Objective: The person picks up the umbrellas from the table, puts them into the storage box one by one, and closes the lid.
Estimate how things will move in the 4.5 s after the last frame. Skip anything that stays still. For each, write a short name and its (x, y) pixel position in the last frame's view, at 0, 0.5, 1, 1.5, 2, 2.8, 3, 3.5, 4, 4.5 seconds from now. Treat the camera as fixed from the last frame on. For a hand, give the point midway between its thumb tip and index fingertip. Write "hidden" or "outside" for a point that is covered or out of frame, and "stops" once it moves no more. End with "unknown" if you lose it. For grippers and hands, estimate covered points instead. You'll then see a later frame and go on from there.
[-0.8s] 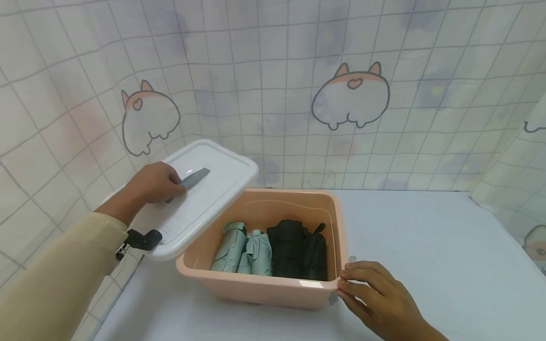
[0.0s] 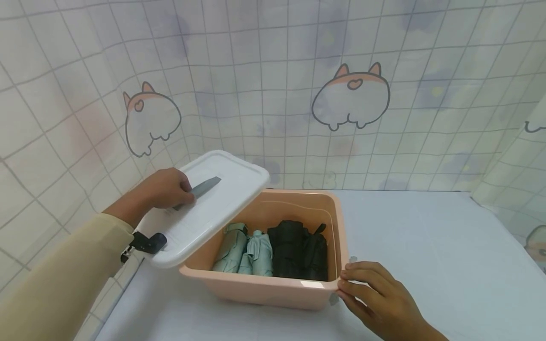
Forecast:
white box lid with gray handle: (197, 203) (205, 208) (211, 209) (217, 211) (224, 212) (238, 215) (242, 216) (250, 220) (256, 224) (260, 227)
left hand: (194, 196) (201, 200) (207, 200) (213, 202) (219, 203) (230, 206) (233, 207) (240, 212) (245, 217) (248, 220)

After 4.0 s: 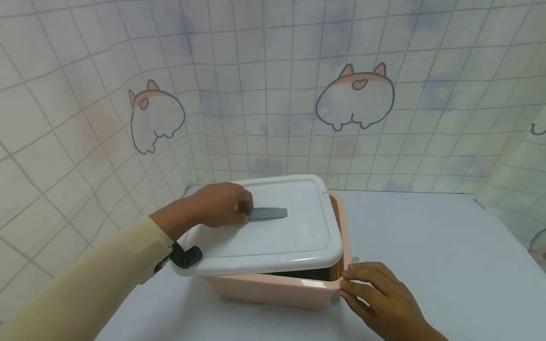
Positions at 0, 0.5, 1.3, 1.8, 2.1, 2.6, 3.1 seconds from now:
white box lid with gray handle: (258, 223) (262, 225) (268, 228) stops
left hand: (248, 216) (251, 219) (257, 221) (259, 222) (259, 222) (254, 218) (223, 207)
right hand: (339, 286) (341, 277) (346, 274) (341, 277) (337, 281) stops

